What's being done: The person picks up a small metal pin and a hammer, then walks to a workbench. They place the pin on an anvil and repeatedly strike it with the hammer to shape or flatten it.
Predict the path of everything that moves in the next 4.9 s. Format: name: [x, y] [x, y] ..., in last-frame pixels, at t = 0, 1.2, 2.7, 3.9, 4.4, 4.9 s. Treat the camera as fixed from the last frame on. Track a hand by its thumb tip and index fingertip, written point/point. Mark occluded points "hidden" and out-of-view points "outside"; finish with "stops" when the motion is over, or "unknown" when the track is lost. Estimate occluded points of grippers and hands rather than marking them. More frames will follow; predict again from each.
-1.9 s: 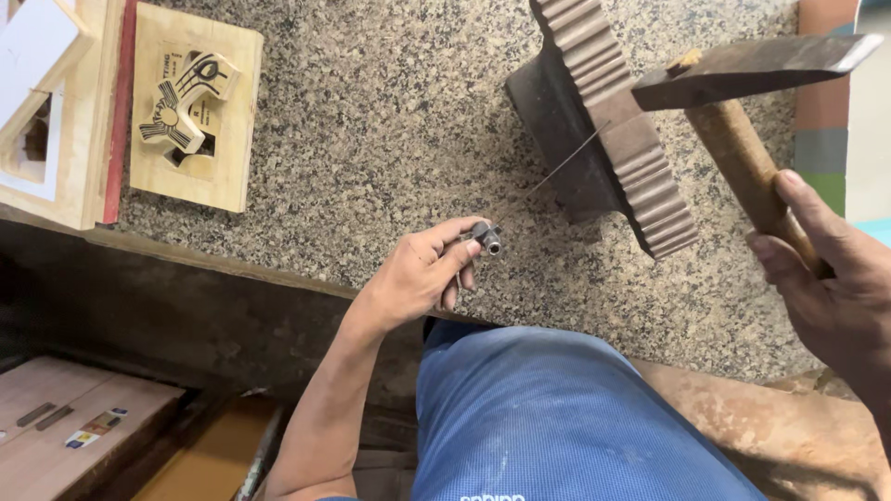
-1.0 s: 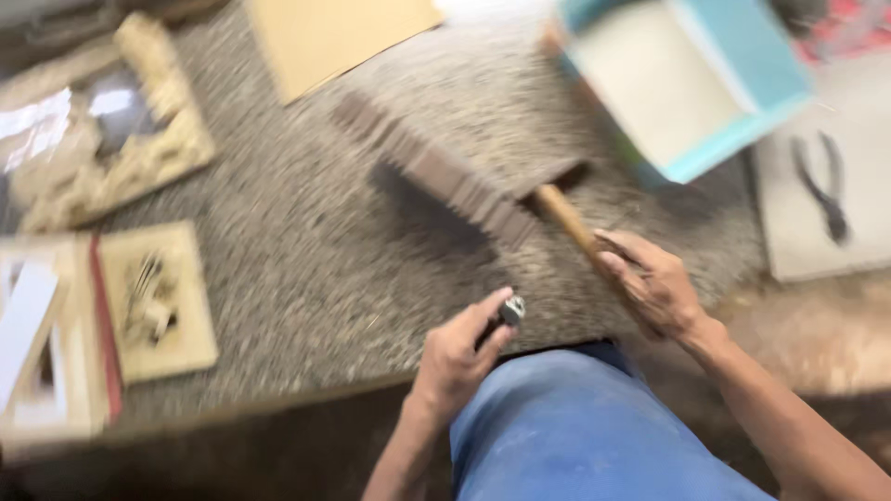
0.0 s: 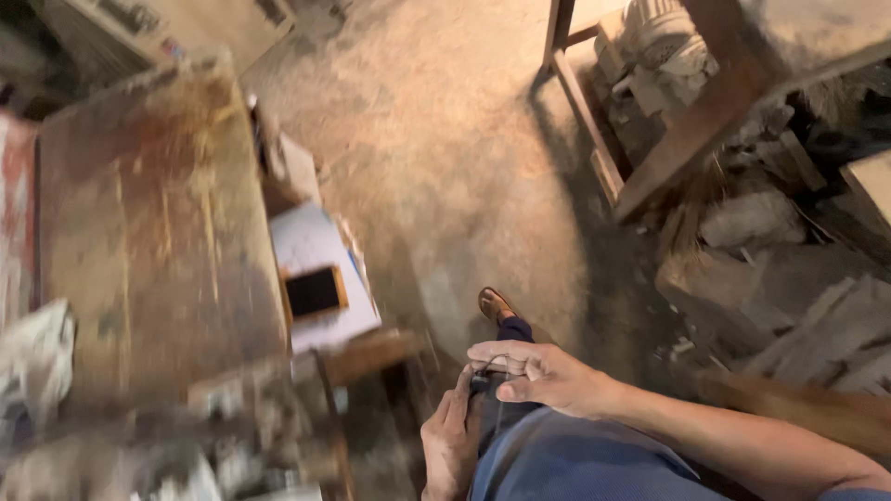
metal blade clamp with shank: [480, 381] outside outside outside outside outside
thin wire saw blade: [501, 397] hidden outside outside outside outside
left hand: [478, 397]/[467, 368] outside outside outside outside outside
right hand: [504, 393]/[476, 353] outside outside outside outside outside

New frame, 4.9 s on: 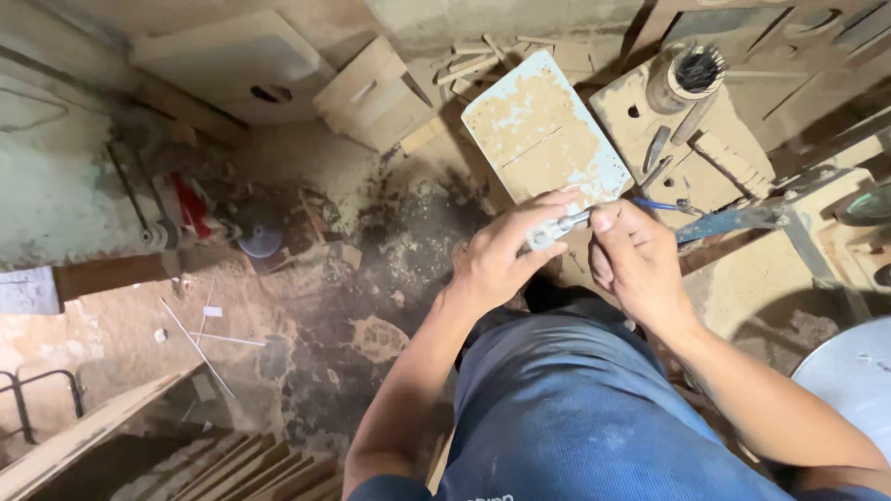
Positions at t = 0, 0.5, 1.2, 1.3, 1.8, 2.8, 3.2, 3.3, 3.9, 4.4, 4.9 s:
metal blade clamp with shank: [548, 232] [590, 342] [637, 246] [585, 202] [464, 273] [516, 240] [540, 224] [532, 210] [551, 197] [556, 199] [516, 240]
L-shaped hex key: [585, 216] [621, 306] [756, 368] [826, 394] hidden hidden hidden hidden hidden hidden hidden
small metal clamp screw: hidden hidden hidden hidden hidden [577, 291] [552, 234] [547, 217] [562, 201] [569, 190] hidden
left hand: [560, 245]/[560, 207] [609, 383]/[627, 268] [644, 248]/[650, 245] [599, 205]/[602, 206] [473, 265]/[474, 265] [473, 270]/[469, 264] [540, 231]/[536, 234] [536, 218]/[532, 220] [549, 201]/[558, 214] [550, 195]/[561, 212] [523, 253]/[516, 263]
right hand: [601, 215]/[586, 234] [642, 299]/[622, 324] [782, 372]/[779, 364] [813, 396]/[822, 394] [650, 326]/[644, 327] [562, 274]/[574, 267] [556, 246]/[561, 226] [552, 226]/[551, 216] [565, 207]/[568, 198] [577, 193]/[576, 191] [672, 78]/[695, 57]

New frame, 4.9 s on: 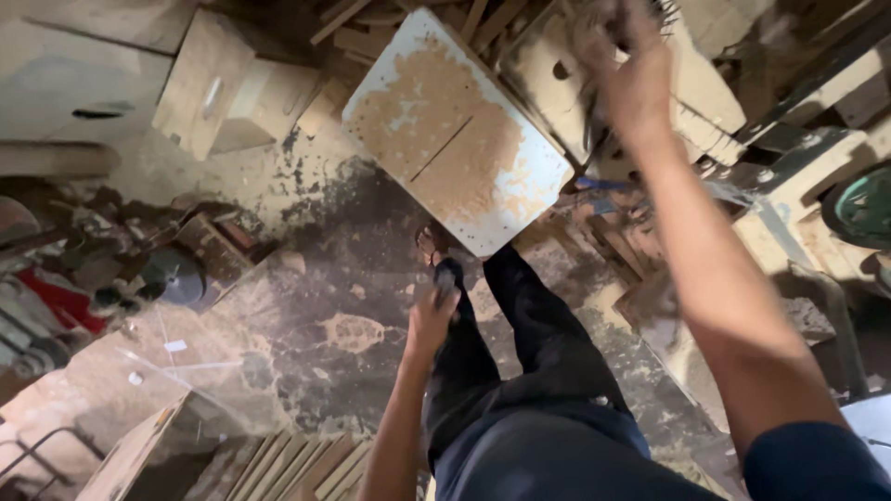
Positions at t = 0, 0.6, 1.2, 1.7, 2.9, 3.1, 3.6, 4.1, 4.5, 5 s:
metal blade clamp with shank: [445, 283] [443, 316] [441, 353] [440, 259] outside outside outside outside outside outside
bunch of thin wire blades: hidden [644, 12] [686, 18] [784, 76] outside outside outside outside outside outside
left hand: [456, 300]/[451, 310] [474, 404]/[476, 402] [458, 357]/[454, 384] [494, 274]/[509, 210] outside outside outside outside outside outside
right hand: [597, 61]/[626, 22] [648, 33]/[665, 13] [690, 20]/[682, 15] outside/[882, 32] outside unknown

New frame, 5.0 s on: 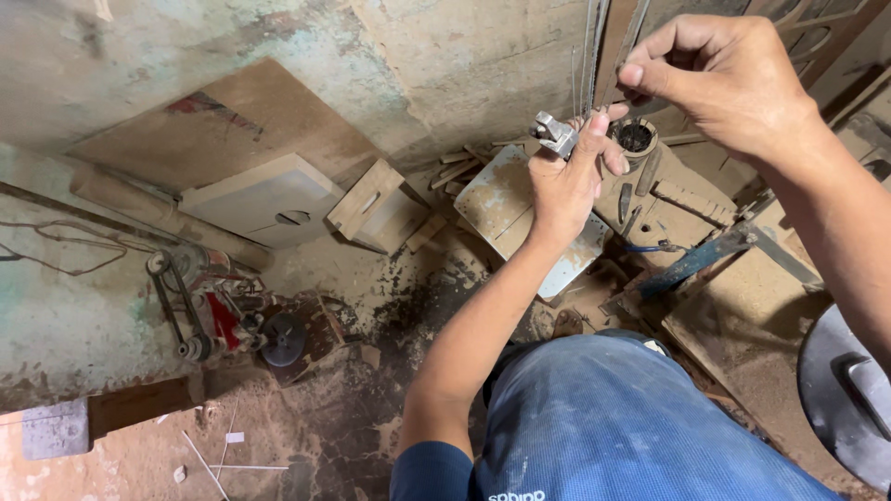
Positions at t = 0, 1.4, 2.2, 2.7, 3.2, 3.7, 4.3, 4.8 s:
metal blade clamp with shank: [555, 135] [565, 116] [570, 127] [578, 123] [538, 133] [584, 164] [516, 234] [519, 245]
bunch of thin wire blades: [596, 70] [603, 56] [613, 68] [618, 77] [558, 75] [627, 108] [707, 116] hidden
thin wire saw blade: hidden hidden hidden hidden hidden hidden [524, 200] [564, 230]
left hand: [599, 118]/[620, 113] [605, 101]/[630, 104] [613, 114]/[633, 123] [616, 118]/[637, 131] [574, 112]/[607, 110] [597, 171]/[595, 174] [531, 234]/[533, 216] [541, 237]/[553, 240]
right hand: [632, 69]/[633, 69] [635, 62]/[633, 55] [649, 62]/[655, 69] [655, 85]/[659, 83] [674, 49]/[677, 57] [610, 157]/[606, 152] [687, 119]/[684, 125] [657, 144]/[659, 142]

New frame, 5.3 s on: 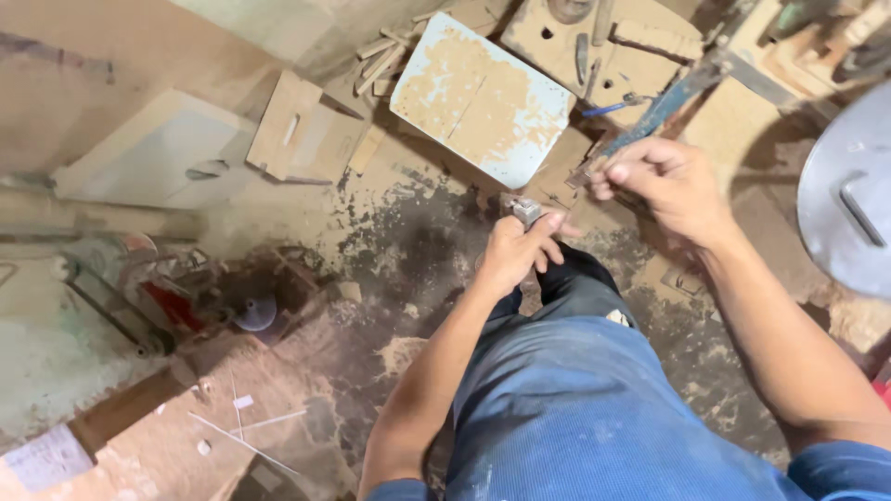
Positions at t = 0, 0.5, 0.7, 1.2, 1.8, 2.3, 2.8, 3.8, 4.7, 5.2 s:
metal blade clamp with shank: [525, 213] [624, 269] [694, 290] [741, 293] [762, 294] [758, 288] [757, 304] [791, 332] [777, 341] [737, 287]
thin wire saw blade: [633, 146] [770, 241] [791, 242] [822, 230] [836, 207] [860, 206] [832, 240] outside [851, 234] [827, 217]
small metal clamp screw: hidden hidden hidden hidden hidden hidden hidden hidden [791, 340] [770, 330]
left hand: [550, 220]/[553, 228] [609, 287]/[612, 288] [686, 304]/[689, 309] [738, 314]/[742, 311] [738, 297]/[766, 301] [754, 309]/[760, 308] [746, 320]/[760, 321] [784, 350]/[784, 347] [758, 349]/[781, 366] [738, 308]/[725, 296]
right hand: [613, 183]/[607, 185] [726, 273]/[723, 267] [749, 272]/[750, 263] [767, 284]/[763, 273] [786, 271]/[781, 264] [792, 274]/[791, 267] [810, 290]/[786, 273] [819, 320]/[812, 312] [791, 357]/[782, 332] [844, 208]/[863, 195]

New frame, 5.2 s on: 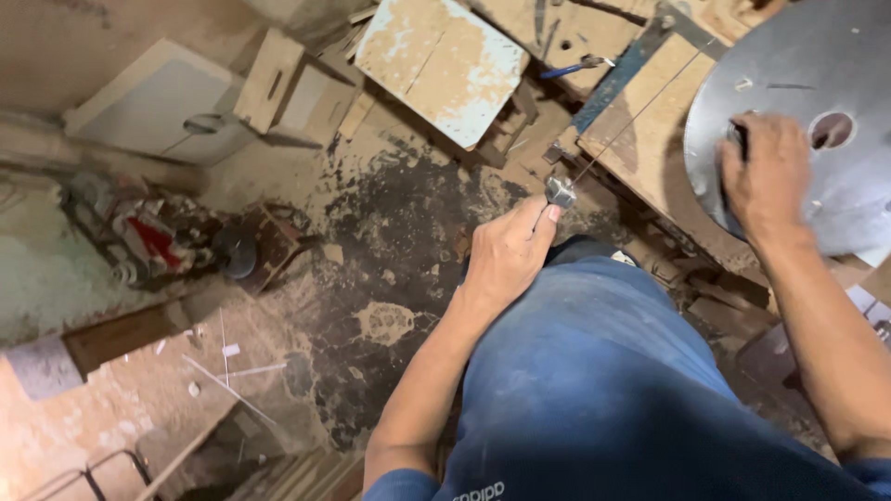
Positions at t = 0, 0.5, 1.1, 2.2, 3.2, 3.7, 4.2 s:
metal blade clamp with shank: [558, 193] [503, 214] [431, 208] [278, 284] [264, 361] [92, 435] outside
L-shaped hex key: [738, 136] [578, 211] [462, 197] hidden hidden hidden hidden
thin wire saw blade: [633, 118] [482, 106] [381, 110] [257, 180] [95, 413] [67, 453] outside
small metal clamp screw: [573, 230] [537, 211] [459, 196] hidden hidden hidden hidden
left hand: [555, 212]/[552, 204] [491, 224]/[520, 239] [418, 222]/[453, 227] [285, 328]/[334, 262] [263, 354]/[262, 350] [81, 446]/[81, 439] outside
right hand: [726, 145]/[741, 129] [590, 205]/[589, 203] [484, 191]/[491, 189] [365, 337]/[374, 325] [304, 213]/[313, 204] [95, 434]/[93, 431] outside

